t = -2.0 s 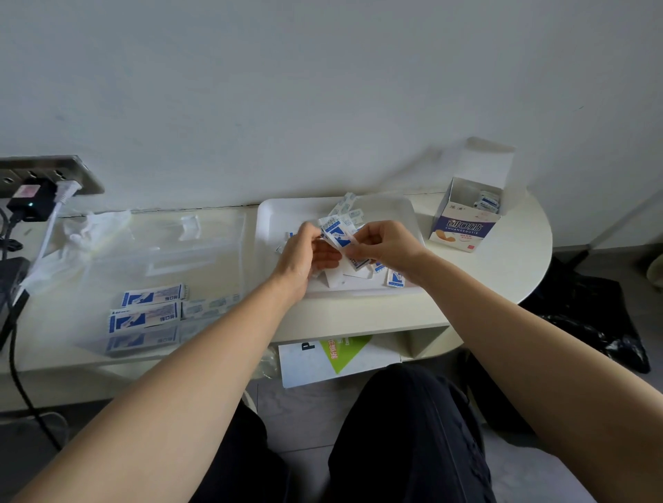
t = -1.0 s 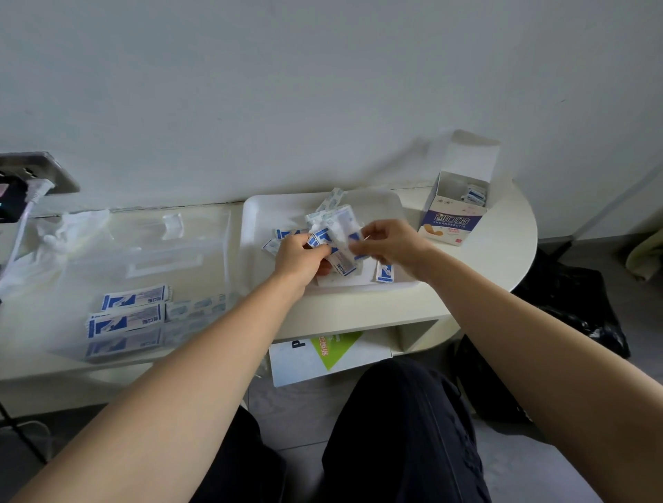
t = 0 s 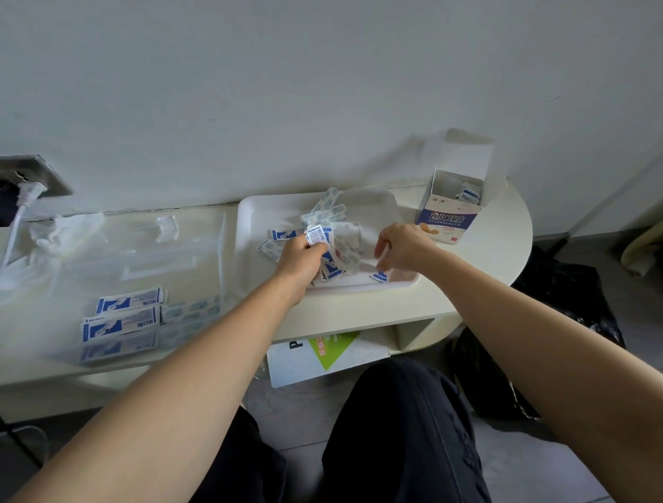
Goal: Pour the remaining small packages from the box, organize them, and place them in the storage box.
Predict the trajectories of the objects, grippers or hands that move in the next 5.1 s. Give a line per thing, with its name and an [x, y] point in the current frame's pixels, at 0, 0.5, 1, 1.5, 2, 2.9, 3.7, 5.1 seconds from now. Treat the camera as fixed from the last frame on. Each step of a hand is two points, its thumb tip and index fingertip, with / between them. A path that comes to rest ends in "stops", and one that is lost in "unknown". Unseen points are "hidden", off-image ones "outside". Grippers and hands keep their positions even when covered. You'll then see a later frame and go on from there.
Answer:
stack of blue-and-white bandage packets: [322, 252] [332, 260] [342, 252] [346, 266] [335, 248] [128, 273] [130, 301] [123, 303]
blue-and-white bandage packet: [381, 275] [346, 242] hidden hidden hidden hidden hidden hidden
left hand: [322, 247]/[334, 246] [331, 242]/[351, 257] [342, 251]/[347, 263] [321, 271]/[325, 261] [322, 249]/[325, 251] [74, 258]/[73, 258] [65, 288]/[60, 270] [284, 236]/[283, 224]
right hand: [375, 267]/[376, 253] [334, 258]/[346, 243] [344, 253]/[347, 239] [364, 277]/[365, 265] [354, 255]/[354, 250] [155, 263]/[155, 260] [158, 283]/[173, 278] [336, 251]/[320, 250]

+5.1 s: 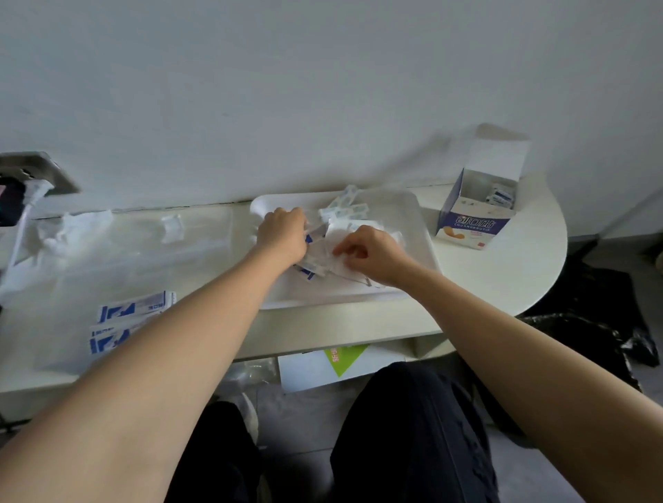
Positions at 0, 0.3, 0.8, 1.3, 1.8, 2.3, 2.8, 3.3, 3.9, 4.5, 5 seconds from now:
small stack of blue-and-white bandage packets: [309, 238] [311, 225] [285, 234] [340, 232] [318, 258] [303, 225] [301, 244] [303, 233] [318, 271] [319, 274] [320, 264]
left hand: [298, 238]/[297, 225] [293, 222]/[293, 228] [280, 238]/[278, 224] [295, 274]/[294, 251] [306, 274]/[304, 253] [312, 232]/[313, 234] [309, 248]/[310, 249] [314, 238]/[319, 245] [305, 271]/[311, 263] [309, 264]/[311, 271] [300, 265]/[309, 273]
right hand: [354, 256]/[336, 254] [344, 249]/[337, 248] [296, 237]/[308, 239] [355, 241]/[343, 226] [314, 267]/[315, 260] [330, 236]/[330, 245] [372, 216]/[356, 209] [318, 234]/[321, 239] [330, 273]/[328, 267] [324, 277]/[335, 276] [331, 270]/[335, 269]

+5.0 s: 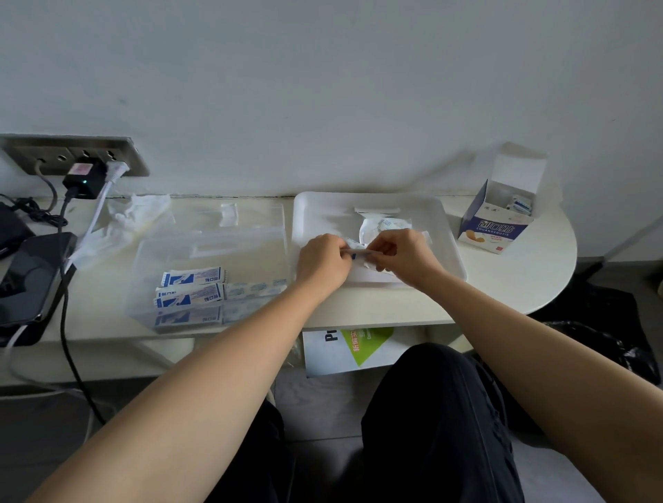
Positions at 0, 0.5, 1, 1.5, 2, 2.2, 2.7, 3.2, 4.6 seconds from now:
small stack of blue-and-white bandage packets: [357, 252] [266, 216] [238, 228] [240, 238] [192, 274] stops
left hand: [340, 252]/[347, 260] [252, 217]/[258, 215] [199, 284]/[211, 277] [194, 291]/[210, 279] [149, 249]/[144, 239] [146, 253]/[142, 239] [143, 257]/[137, 236] [188, 201]/[194, 196] [352, 245]/[363, 243]
right hand: [367, 258]/[371, 258] [290, 214]/[291, 212] [263, 229]/[263, 227] [261, 234]/[261, 234] [215, 270]/[223, 266] [214, 268]/[227, 266] [224, 263]/[222, 261] [266, 213]/[253, 215] [400, 248]/[408, 240]

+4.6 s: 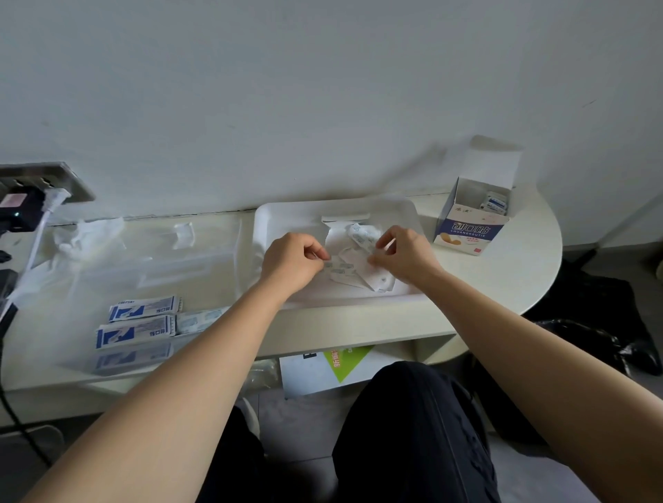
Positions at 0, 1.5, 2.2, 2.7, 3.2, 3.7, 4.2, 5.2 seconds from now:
thin stack of pale patterned bandage packets: [365, 240] [384, 239] [376, 246] [376, 252] [371, 248] [387, 251] [386, 257] [361, 265]
blue-and-white bandage packet: hidden hidden hidden [351, 241] [291, 235] [281, 267] stops
left hand: [316, 260]/[327, 257] [343, 266]/[364, 249] [345, 262]/[351, 258] [338, 242]/[345, 228] [279, 234]/[286, 222] [343, 284]/[351, 260] [346, 278]/[352, 269] [342, 245]/[346, 264]
right hand: [369, 258]/[378, 249] [389, 244]/[389, 239] [378, 248]/[380, 257] [373, 251]/[371, 252] [373, 249]/[372, 254] [392, 246]/[388, 258] [391, 253]/[382, 263] [373, 264]/[372, 262]

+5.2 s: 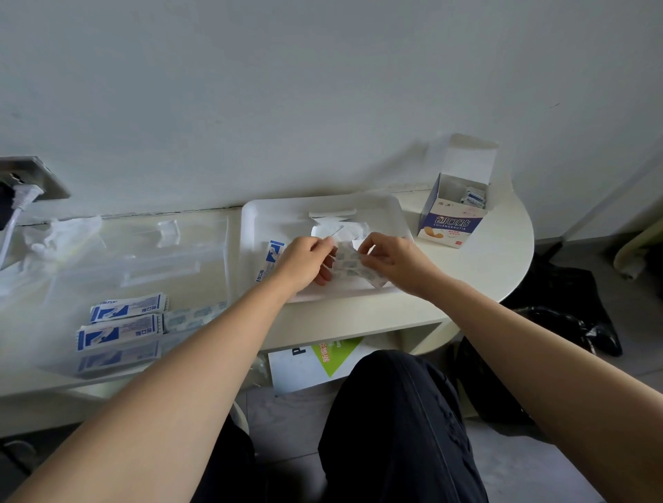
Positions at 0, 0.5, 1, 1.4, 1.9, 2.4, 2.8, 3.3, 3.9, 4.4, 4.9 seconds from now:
thin stack of pale patterned bandage packets: [350, 259] [350, 268] [351, 270] [346, 270] [342, 272] [346, 273] [343, 241] [202, 246] [204, 287] [212, 294] [216, 297]
left hand: [331, 240]/[336, 258] [332, 263]/[337, 265] [334, 259]/[336, 261] [342, 263]/[338, 261] [333, 276]/[327, 263] [330, 272]/[326, 262] [324, 233]/[323, 238] [190, 242]/[195, 250] [186, 277]/[193, 279] [185, 279]/[188, 279] [188, 296]/[197, 300]
right hand: [362, 257]/[361, 256] [369, 248]/[364, 235] [374, 237]/[370, 236] [336, 263]/[340, 267] [350, 273]/[345, 265] [363, 276]/[360, 269] [356, 248]/[358, 247] [222, 246]/[227, 245] [222, 260]/[213, 261] [219, 267]/[208, 271] [219, 268]/[210, 270]

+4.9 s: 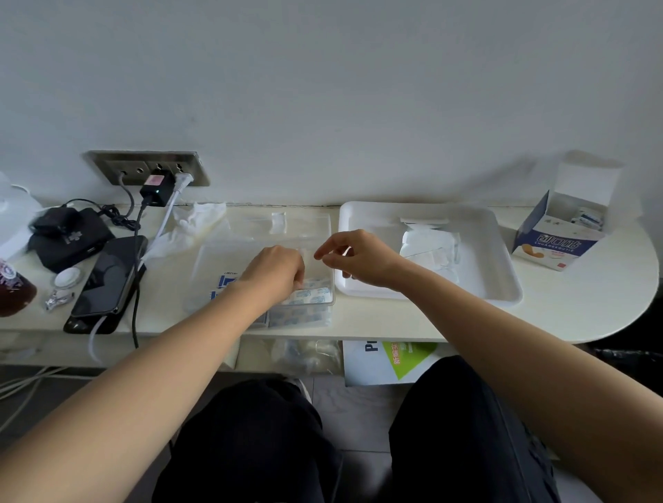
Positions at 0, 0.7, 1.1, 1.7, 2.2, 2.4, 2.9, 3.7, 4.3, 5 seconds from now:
bunch of pale patterned bandage packets: [431, 252] [427, 250] [431, 257] [437, 249] [414, 242] [414, 238] [416, 244] [424, 243] [400, 237] [245, 236]
small bunch of pale patterned bandage packets: hidden hidden hidden hidden hidden hidden hidden [440, 243] [440, 242] [354, 215]
blue-and-white bandage packet: hidden hidden hidden hidden hidden hidden hidden [411, 233] [412, 228] [297, 228]
left hand: [293, 277]/[298, 282] [410, 277]/[399, 239] [411, 279]/[409, 238] [433, 231]/[441, 255] [402, 237]/[409, 234] [409, 244]/[417, 237] [412, 248]/[416, 239] [424, 242]/[416, 240] [414, 231]/[405, 231] [278, 226]/[275, 229]
right hand: [325, 256]/[317, 257] [421, 274]/[429, 225] [427, 273]/[434, 243] [433, 258]/[436, 248] [416, 251]/[427, 240] [416, 247]/[420, 243] [422, 242]/[423, 243] [435, 240]/[432, 242] [436, 239]/[430, 240] [345, 216]/[340, 220]

